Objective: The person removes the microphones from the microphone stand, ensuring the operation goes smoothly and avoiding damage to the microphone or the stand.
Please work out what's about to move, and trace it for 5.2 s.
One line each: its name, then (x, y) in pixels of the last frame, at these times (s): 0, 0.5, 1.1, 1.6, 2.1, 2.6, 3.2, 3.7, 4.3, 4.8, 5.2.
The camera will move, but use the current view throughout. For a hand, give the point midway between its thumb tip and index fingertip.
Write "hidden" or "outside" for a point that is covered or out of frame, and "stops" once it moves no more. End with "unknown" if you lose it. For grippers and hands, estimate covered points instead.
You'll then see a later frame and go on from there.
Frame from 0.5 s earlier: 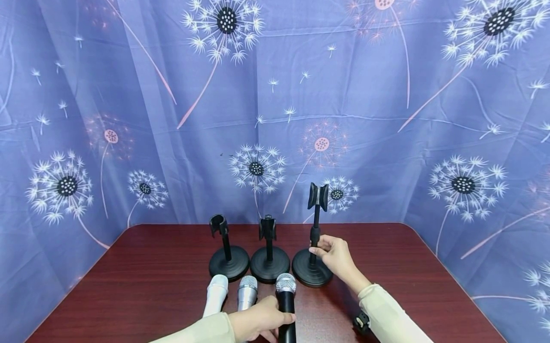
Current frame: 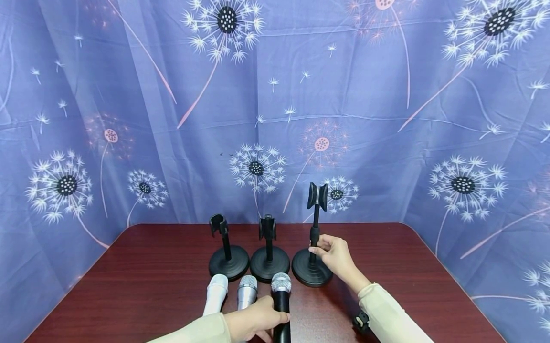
black microphone with silver mesh head: (281, 308) (280, 308) (298, 314) stops
left hand: (289, 318) (288, 320) (280, 301) (274, 294) (284, 275) (298, 233) (309, 188) (317, 181) (326, 183) (325, 185) (325, 189)

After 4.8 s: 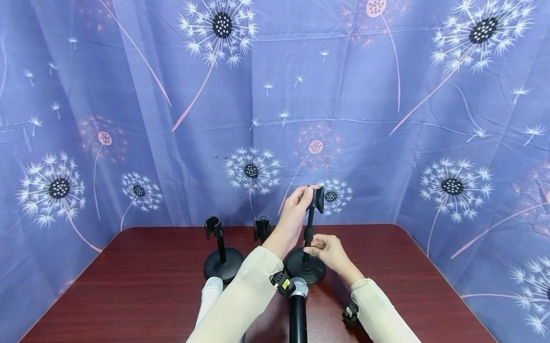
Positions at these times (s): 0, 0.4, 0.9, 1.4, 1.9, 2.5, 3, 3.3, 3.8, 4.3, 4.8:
left hand: (319, 187) (319, 190) (318, 193) (318, 193) (318, 195) (318, 195) (319, 197) (320, 197) (318, 189) (320, 199) (318, 212)

